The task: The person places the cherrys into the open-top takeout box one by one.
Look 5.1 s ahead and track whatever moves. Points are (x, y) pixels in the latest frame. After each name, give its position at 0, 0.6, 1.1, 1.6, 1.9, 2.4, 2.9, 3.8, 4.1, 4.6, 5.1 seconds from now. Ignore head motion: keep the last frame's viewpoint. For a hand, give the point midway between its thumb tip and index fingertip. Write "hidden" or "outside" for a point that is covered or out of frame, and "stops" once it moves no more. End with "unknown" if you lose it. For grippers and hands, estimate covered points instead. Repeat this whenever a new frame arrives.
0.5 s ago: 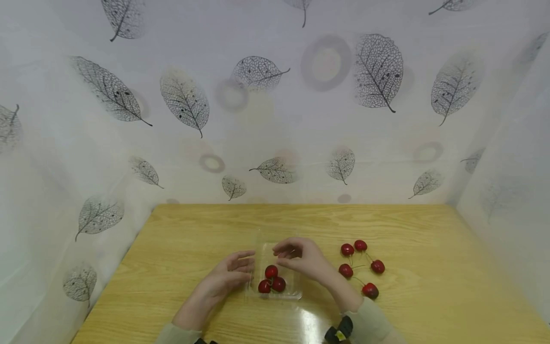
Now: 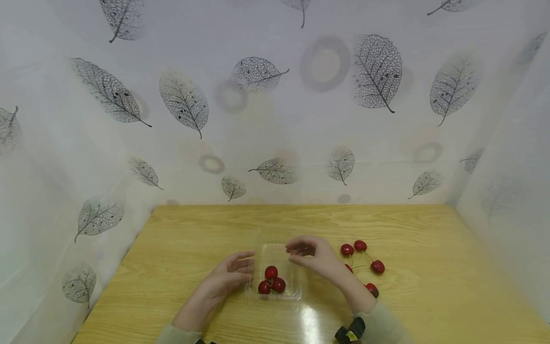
right hand: (287, 254) (310, 248) (325, 248) (338, 249) (346, 250) (360, 251) (373, 252) (381, 262) (379, 264) stops

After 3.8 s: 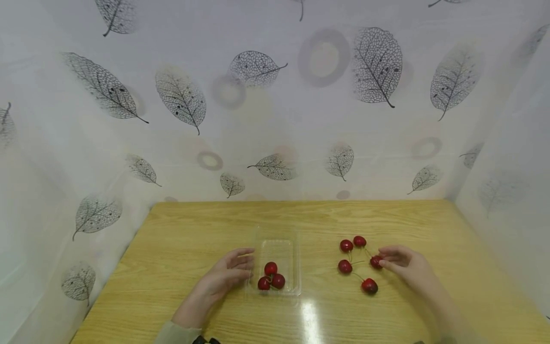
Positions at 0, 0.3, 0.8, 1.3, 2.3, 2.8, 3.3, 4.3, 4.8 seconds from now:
red cherry: (376, 262) (376, 262) (376, 261) (377, 260) (374, 257) (365, 252) (356, 249) (323, 246) (307, 250)
right hand: (380, 258) (378, 260) (376, 261) (375, 261) (374, 257) (364, 253) (354, 249) (322, 246) (306, 248)

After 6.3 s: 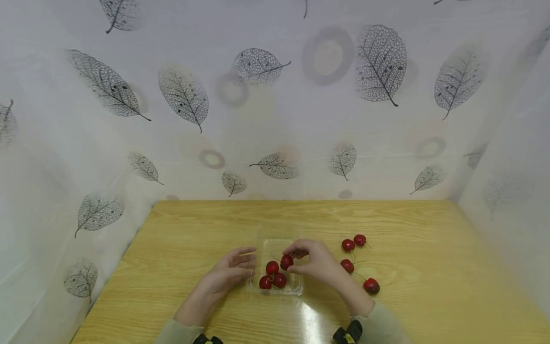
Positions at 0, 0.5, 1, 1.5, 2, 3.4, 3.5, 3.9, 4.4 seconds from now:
right hand: (286, 264) (286, 268) (285, 267) (286, 262) (295, 253) (340, 231) (343, 231) (354, 230) (363, 230)

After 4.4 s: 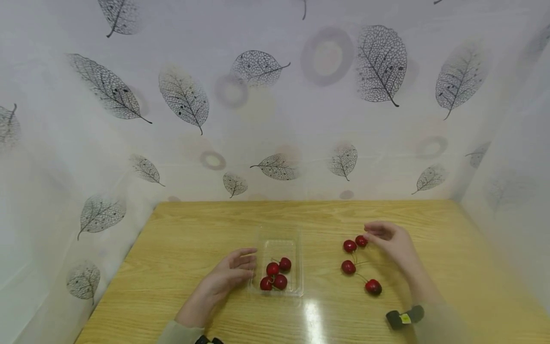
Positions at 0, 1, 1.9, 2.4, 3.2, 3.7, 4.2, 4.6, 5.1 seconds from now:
red cherry: (361, 241) (361, 241) (361, 241) (363, 240) (359, 238) (351, 237) (340, 237) (328, 238) (311, 240)
right hand: (365, 231) (364, 240) (362, 242) (362, 240) (360, 238) (351, 238) (340, 238) (328, 238) (312, 240)

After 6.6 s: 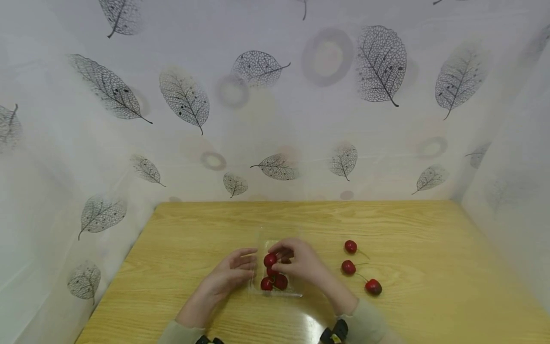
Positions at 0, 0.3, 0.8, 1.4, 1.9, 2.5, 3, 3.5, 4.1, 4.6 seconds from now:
right hand: (270, 261) (266, 266) (265, 269) (267, 264) (269, 261) (277, 251) (291, 242) (305, 236) (322, 234) (336, 235)

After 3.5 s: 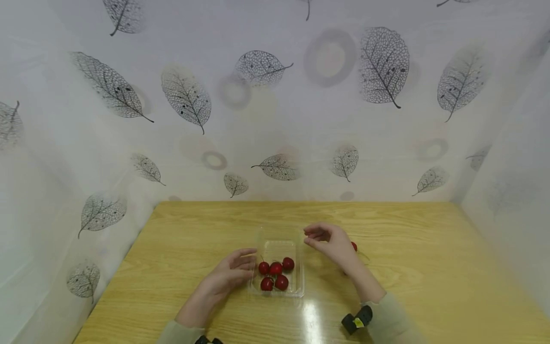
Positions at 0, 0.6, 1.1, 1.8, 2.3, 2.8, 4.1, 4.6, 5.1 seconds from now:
right hand: (305, 236) (323, 235) (337, 236) (349, 240) (352, 244) (351, 249) (352, 248) (351, 248) (343, 247)

